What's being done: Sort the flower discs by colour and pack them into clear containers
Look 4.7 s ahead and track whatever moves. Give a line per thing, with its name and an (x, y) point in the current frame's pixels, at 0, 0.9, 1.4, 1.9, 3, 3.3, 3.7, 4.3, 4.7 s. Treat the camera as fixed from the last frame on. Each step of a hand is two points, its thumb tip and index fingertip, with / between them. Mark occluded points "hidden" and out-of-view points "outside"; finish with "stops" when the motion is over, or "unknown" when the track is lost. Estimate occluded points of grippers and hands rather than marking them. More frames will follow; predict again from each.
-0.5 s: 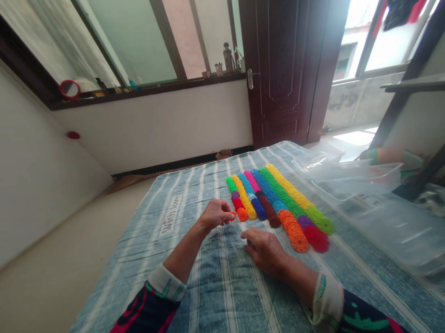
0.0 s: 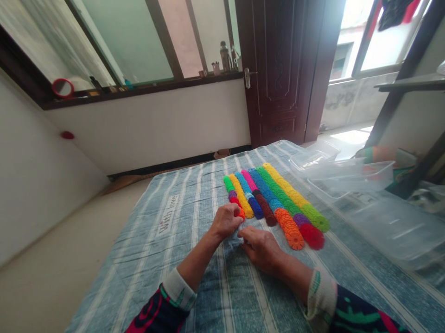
left hand: (240, 219)/(238, 219) (236, 216)/(239, 212) (225, 239)/(226, 244) (224, 250)/(228, 251) (223, 251)/(226, 253) stops

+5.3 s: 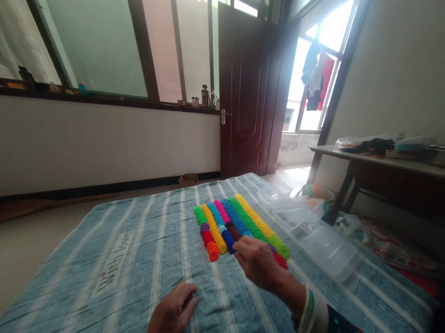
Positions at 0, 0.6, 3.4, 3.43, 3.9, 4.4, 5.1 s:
small clear plastic container: (272, 197) (272, 197) (139, 325) (138, 325) (146, 321) stops
left hand: (198, 297)/(198, 300) (195, 302)/(198, 305) (115, 301)/(115, 295) (114, 301)/(114, 294) (189, 252)/(192, 252) (199, 239)/(206, 233) (200, 237)/(207, 229)
right hand: (238, 252)/(237, 256) (285, 203)/(286, 204) (197, 298)/(196, 286) (202, 292)/(201, 283) (220, 267)/(222, 257) (219, 264)/(220, 253) (218, 263)/(219, 253)

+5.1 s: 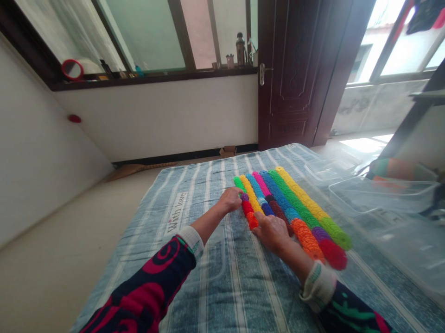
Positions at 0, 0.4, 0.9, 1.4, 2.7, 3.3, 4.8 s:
left hand: (238, 202)/(243, 194) (242, 201)/(246, 197) (242, 200)/(246, 196) (243, 200)/(245, 196) (245, 199)/(246, 201) (251, 205)/(248, 209) (247, 209)/(247, 213)
right hand: (255, 228)/(256, 219) (255, 228)/(257, 221) (255, 228)/(256, 218) (255, 228)/(256, 216) (254, 227)/(255, 219) (256, 224)/(255, 221) (251, 219)/(253, 221)

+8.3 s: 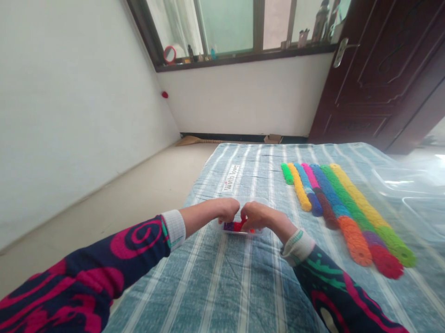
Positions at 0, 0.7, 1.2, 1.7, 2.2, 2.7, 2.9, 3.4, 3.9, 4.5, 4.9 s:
right hand: (245, 232)/(244, 227) (247, 232)/(244, 226) (246, 232)/(244, 228) (243, 229)/(241, 230) (250, 218)/(243, 222) (256, 211)/(245, 205) (259, 208)/(251, 206) (264, 207)/(259, 209) (266, 208)/(260, 209) (267, 209)/(263, 213) (267, 208)/(263, 212)

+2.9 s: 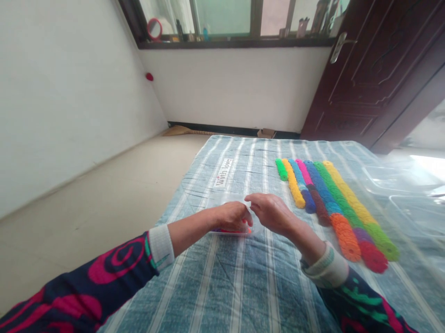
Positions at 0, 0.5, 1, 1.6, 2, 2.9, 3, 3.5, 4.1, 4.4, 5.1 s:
stack of purple, red and orange flower discs: (230, 229) (236, 227) (236, 226) (229, 225) (230, 225) (232, 226) (227, 216) stops
left hand: (247, 232)/(251, 231) (247, 228)/(254, 228) (246, 226)/(249, 226) (238, 222)/(246, 228) (242, 227)/(244, 232) (242, 226)/(240, 233) (246, 223)/(238, 234) (243, 241)/(237, 235) (240, 235)/(242, 235) (239, 236)/(241, 237) (237, 239)/(242, 237)
right hand: (253, 207)/(245, 204) (259, 205)/(253, 206) (261, 206)/(254, 207) (262, 207)/(257, 211) (261, 206)/(257, 210) (270, 196)/(266, 198) (281, 186)/(276, 185) (289, 173)/(286, 169) (295, 176)/(291, 175) (296, 178)/(291, 176) (287, 175)/(284, 168)

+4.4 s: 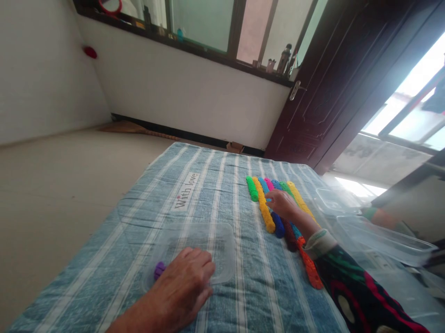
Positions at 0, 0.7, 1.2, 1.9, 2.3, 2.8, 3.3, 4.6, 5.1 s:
left hand: (204, 290)/(208, 291) (202, 296)/(209, 292) (202, 293)/(212, 275) (197, 277)/(204, 265) (196, 274)/(202, 266) (193, 274)/(200, 268) (194, 274)/(200, 269) (199, 273)/(203, 270) (198, 274)/(202, 270)
right hand: (269, 203)/(264, 200) (260, 199)/(256, 191) (256, 200)/(254, 190) (255, 200)/(255, 193) (256, 200)/(255, 195) (256, 200)/(254, 191) (256, 200)/(254, 191) (272, 232)/(265, 217) (272, 230)/(267, 219)

